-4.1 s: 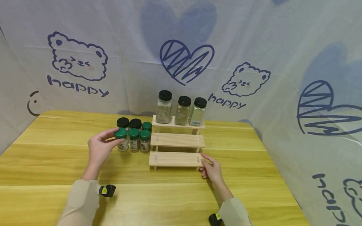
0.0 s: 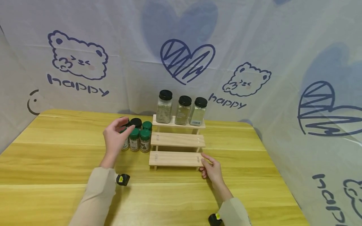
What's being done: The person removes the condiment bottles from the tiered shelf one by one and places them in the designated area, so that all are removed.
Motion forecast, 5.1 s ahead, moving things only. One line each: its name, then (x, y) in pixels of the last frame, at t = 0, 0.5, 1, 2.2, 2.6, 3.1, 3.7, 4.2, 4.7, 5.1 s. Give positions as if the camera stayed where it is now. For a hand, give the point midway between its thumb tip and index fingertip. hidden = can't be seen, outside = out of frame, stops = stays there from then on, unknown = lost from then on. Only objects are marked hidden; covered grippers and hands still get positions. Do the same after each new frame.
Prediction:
left hand: (133, 121) (142, 119) (150, 116) (159, 107) (160, 103) (163, 100) (164, 101) (164, 101) (164, 100) (162, 103)

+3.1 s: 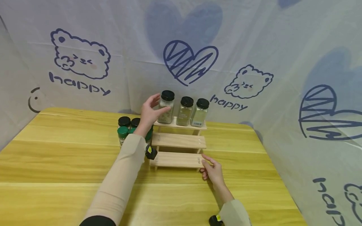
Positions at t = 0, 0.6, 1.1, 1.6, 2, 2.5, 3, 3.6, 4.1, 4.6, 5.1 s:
large black-lidded jar of pale spice: (166, 108) (166, 108) (166, 108) (166, 107) (164, 110) (160, 117) (157, 124) (149, 131) (146, 139) (142, 143) (143, 148)
left hand: (165, 101) (166, 101) (166, 101) (166, 101) (164, 103) (160, 110) (156, 117) (149, 125) (147, 134) (143, 138) (143, 142)

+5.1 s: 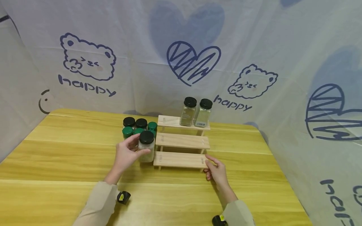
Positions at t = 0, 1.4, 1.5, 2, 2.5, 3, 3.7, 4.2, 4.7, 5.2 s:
left hand: (147, 141) (148, 145) (148, 145) (147, 144) (146, 145) (145, 145) (143, 146) (139, 146) (146, 148) (157, 152)

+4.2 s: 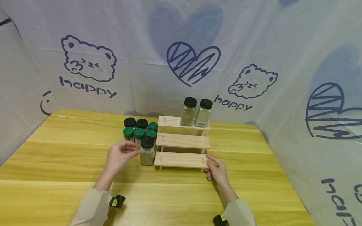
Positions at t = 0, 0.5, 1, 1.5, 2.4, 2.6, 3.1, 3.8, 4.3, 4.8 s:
left hand: (140, 147) (147, 149) (157, 152) (165, 150) (173, 140) (175, 139) (177, 136) (182, 132) (184, 129) (185, 122)

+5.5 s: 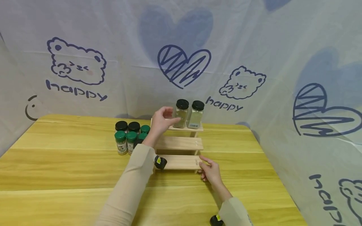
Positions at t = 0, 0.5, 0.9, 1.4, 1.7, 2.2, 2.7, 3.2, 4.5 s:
black-lidded jar of brown spice: (180, 114) (180, 114) (180, 114) (181, 114) (181, 114) (181, 114) (181, 111) (178, 116) (170, 135)
left hand: (176, 113) (178, 111) (180, 108) (180, 107) (179, 108) (179, 108) (179, 105) (177, 110) (169, 129)

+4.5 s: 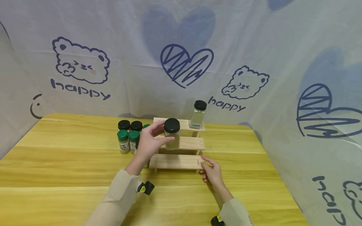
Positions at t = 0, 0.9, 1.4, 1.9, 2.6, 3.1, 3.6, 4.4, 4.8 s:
black-lidded jar of brown spice: (172, 134) (160, 147) (152, 155) (141, 161) (125, 160) (122, 156) (124, 155) stops
left hand: (171, 129) (159, 142) (151, 151) (140, 156) (125, 156) (123, 150) (126, 148) stops

